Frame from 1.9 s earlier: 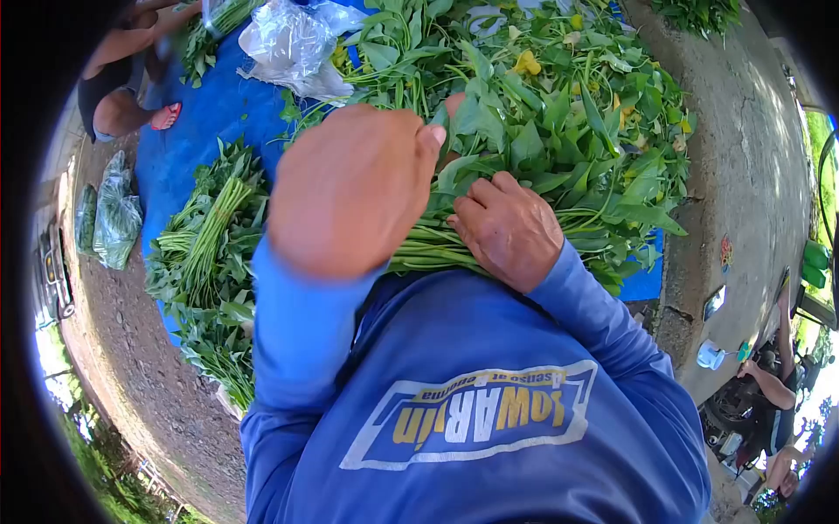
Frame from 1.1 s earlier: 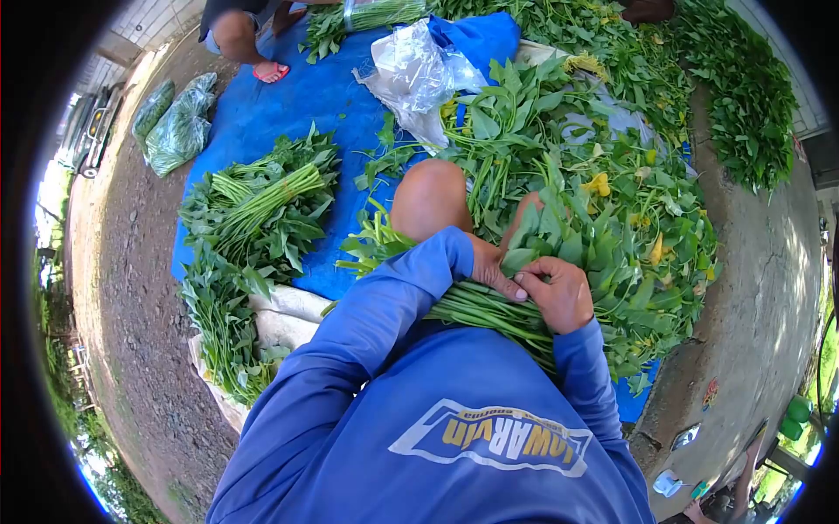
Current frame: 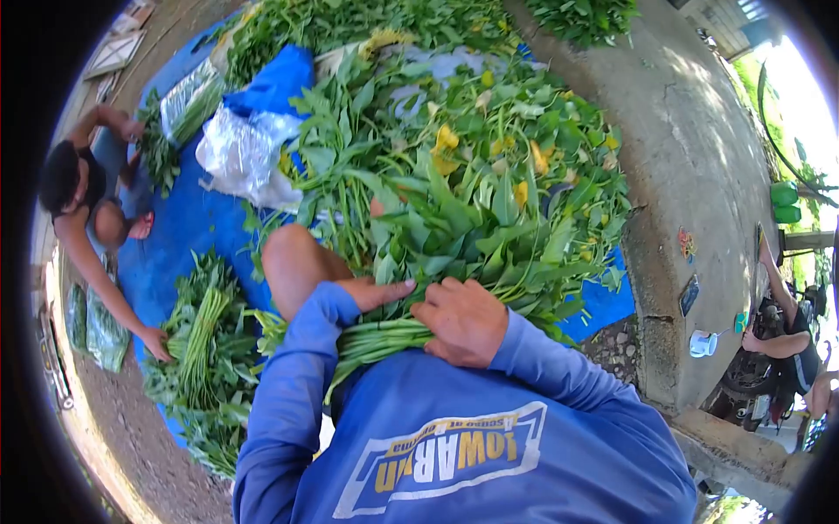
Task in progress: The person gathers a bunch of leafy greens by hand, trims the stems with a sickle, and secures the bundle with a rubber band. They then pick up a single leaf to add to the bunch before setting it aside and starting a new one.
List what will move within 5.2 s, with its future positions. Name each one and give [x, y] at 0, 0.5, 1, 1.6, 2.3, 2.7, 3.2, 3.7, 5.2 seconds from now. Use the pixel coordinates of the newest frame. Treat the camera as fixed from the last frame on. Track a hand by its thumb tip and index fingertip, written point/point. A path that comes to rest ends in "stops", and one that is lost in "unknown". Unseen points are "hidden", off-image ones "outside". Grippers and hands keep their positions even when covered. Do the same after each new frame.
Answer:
bunch of long-stemmed leafy greens: [426, 314] [417, 311] [407, 309] [339, 273] [343, 275] [356, 314] [377, 325] [373, 326] [409, 288]
left hand: [414, 287]/[391, 306] [404, 296]/[407, 282] [426, 295]/[435, 285] [353, 263]/[358, 248] [355, 254]/[356, 236] [367, 267]/[376, 233] [372, 278]/[372, 254] [360, 270]/[337, 220] [368, 310]/[364, 271]
right hand: [435, 348]/[422, 311] [431, 344]/[425, 314] [432, 347]/[410, 315] [377, 303]/[340, 282] [378, 321]/[345, 294] [399, 376]/[359, 348] [379, 300]/[339, 230] [408, 282]/[371, 247] [446, 262]/[399, 241]

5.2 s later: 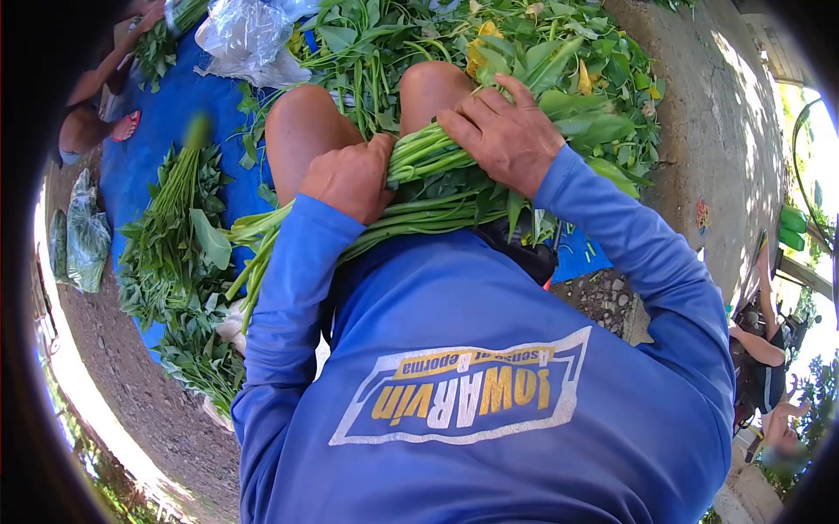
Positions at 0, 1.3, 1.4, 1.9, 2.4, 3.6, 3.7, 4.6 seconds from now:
bunch of long-stemmed leafy greens: [439, 170] [457, 170] [448, 185] [421, 209] [390, 216] [132, 40] hidden [380, 219]
left hand: [384, 191]/[387, 143] [450, 198]/[431, 143] [429, 227]/[423, 169] [419, 244]/[408, 202] [327, 290]/[307, 235] unknown
right hand: [486, 150]/[437, 114] [536, 152]/[523, 122] [539, 166]/[527, 140] [310, 153]/[331, 149] [353, 274]/[342, 215] unknown

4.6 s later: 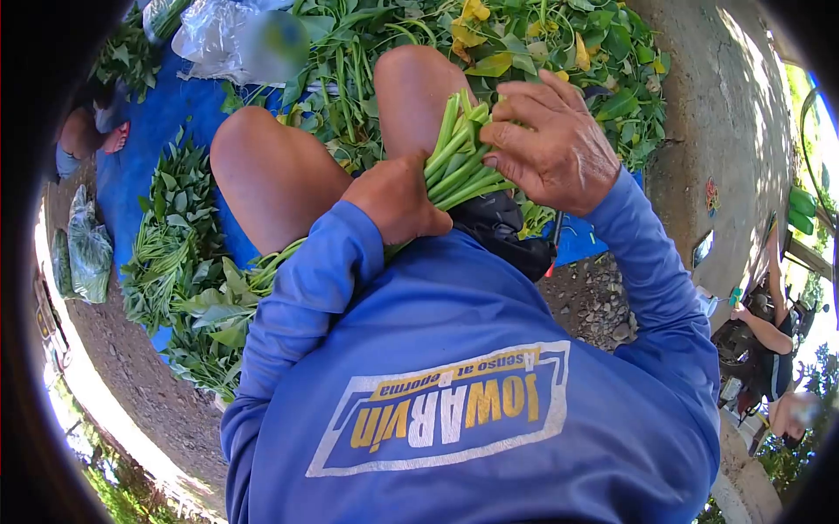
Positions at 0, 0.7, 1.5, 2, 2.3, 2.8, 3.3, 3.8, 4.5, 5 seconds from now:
bunch of long-stemmed leafy greens: [354, 223] [355, 215] [339, 195] [346, 190] [327, 182] [362, 187] [410, 165] [366, 166] [353, 161] [334, 155]
left hand: [437, 222]/[422, 175] [434, 218]/[421, 153] [380, 170]/[400, 126] [367, 168]/[398, 145] [374, 159]/[379, 120] [375, 203]/[397, 159] [457, 144]/[448, 102] [410, 105]/[426, 74] [399, 85]/[421, 56] [351, 88]/[383, 62]
right hand: [501, 155]/[492, 136] [486, 168]/[479, 147] [554, 81]/[568, 33] [359, 64]/[361, 21] [342, 22]/outside [358, 64]/[348, 42] [451, 25]/outside [433, 63]/[433, 66] [413, 49]/[404, 36] [506, 87]/[497, 86]

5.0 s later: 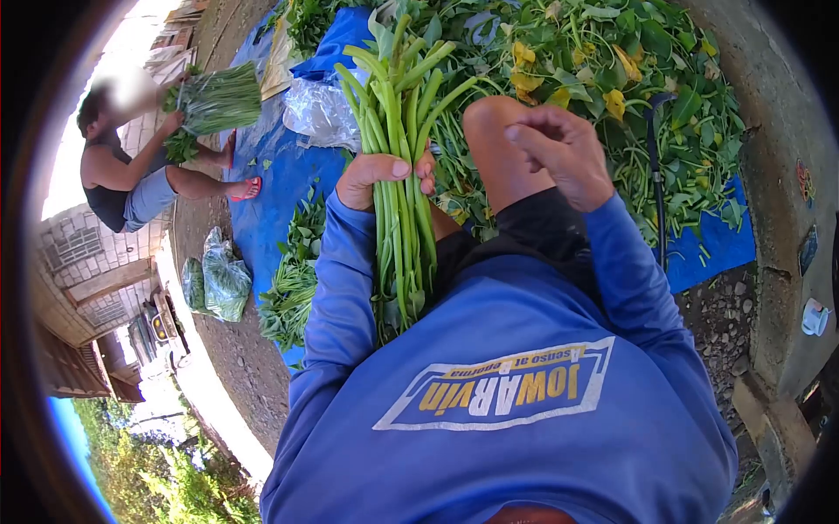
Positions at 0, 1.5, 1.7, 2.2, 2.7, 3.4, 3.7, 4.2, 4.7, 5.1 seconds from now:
bunch of long-stemmed leafy greens: [401, 210] [469, 190] [491, 181] [388, 178] [161, 143] [519, 209] [519, 209] [528, 221] [441, 188] [431, 194]
dark sickle with red-tipped handle: [657, 181] [657, 181] [657, 181] [660, 142] [663, 171] [713, 199] [674, 211] [650, 182] [655, 178] [647, 187]
left hand: [397, 165]/[425, 137] [493, 189]/[498, 170] [527, 174]/[518, 131] [413, 147]/[407, 112] unknown
right hand: [518, 131]/[518, 131] [464, 106]/[473, 71] [486, 97]/[502, 57] [632, 129]/[636, 121] [657, 182]/[666, 174] [716, 235]/[712, 196] [682, 240]/[680, 209] [655, 209]/[658, 179] [648, 187]/[664, 178] [421, 88]/[414, 60]

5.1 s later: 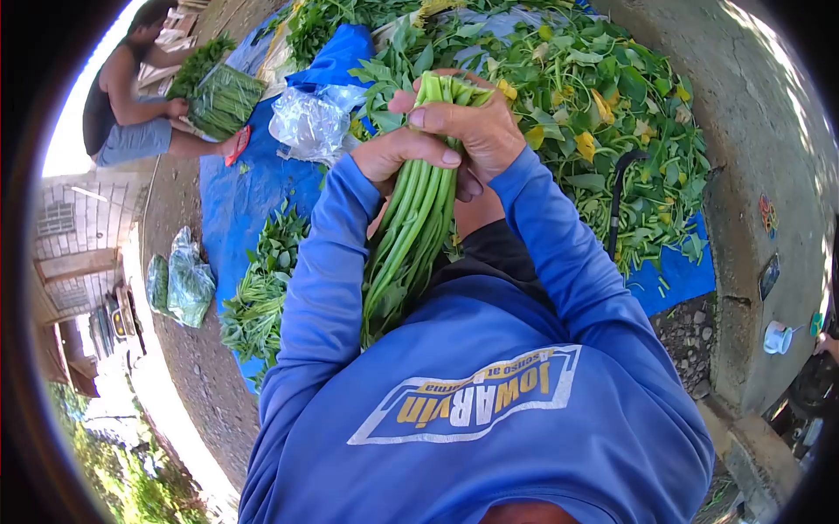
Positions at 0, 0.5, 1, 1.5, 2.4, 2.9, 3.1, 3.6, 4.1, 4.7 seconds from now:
bunch of long-stemmed leafy greens: [417, 210] [302, 248] [342, 262] [251, 335] [269, 328] [274, 325] [274, 334] [256, 331] [165, 306] [191, 179]
curved leafy green stalk: hidden hidden hidden [403, 139] [342, 51] hidden hidden hidden hidden hidden
long green stalk with a few leaves: hidden hidden hidden hidden hidden [379, 184] [385, 170] [305, 43] [210, 39] hidden
left hand: [454, 154]/[473, 159] [330, 213]/[334, 176] [367, 233]/[358, 201] [215, 319]/[209, 306] [246, 320]/[241, 312] [250, 316]/[245, 309] [249, 328]/[245, 322] [232, 324]/[227, 317] [133, 291]/[128, 259] [149, 120]/[174, 60]
right hand: [423, 114]/[418, 88] [268, 105]/[273, 104] [289, 169]/[302, 133] [386, 130]/[392, 130] [346, 50]/[351, 51] [401, 160]/[404, 158] [397, 182]/[395, 180] outside unknown

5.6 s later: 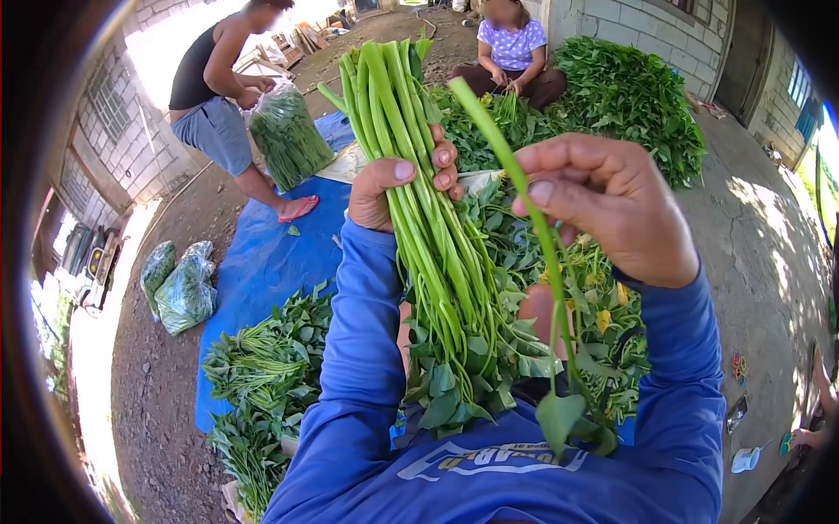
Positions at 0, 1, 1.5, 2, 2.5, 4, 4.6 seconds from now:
bunch of long-stemmed leafy greens: [433, 236] [307, 257] [476, 382] [470, 379] [485, 381] [382, 361] [295, 424]
left hand: [403, 169]/[441, 129] [290, 181]/[308, 146] [518, 378]/[522, 362] [518, 372]/[520, 352] [521, 381]/[527, 360] [399, 340]/[394, 321] [262, 396]/[256, 389]
right hand: [539, 186]/[517, 167] [494, 176]/[488, 170] [540, 321]/[527, 306] [541, 326]/[539, 315] [541, 315]/[538, 309] [517, 221]/[508, 225] [471, 303]/[477, 304]

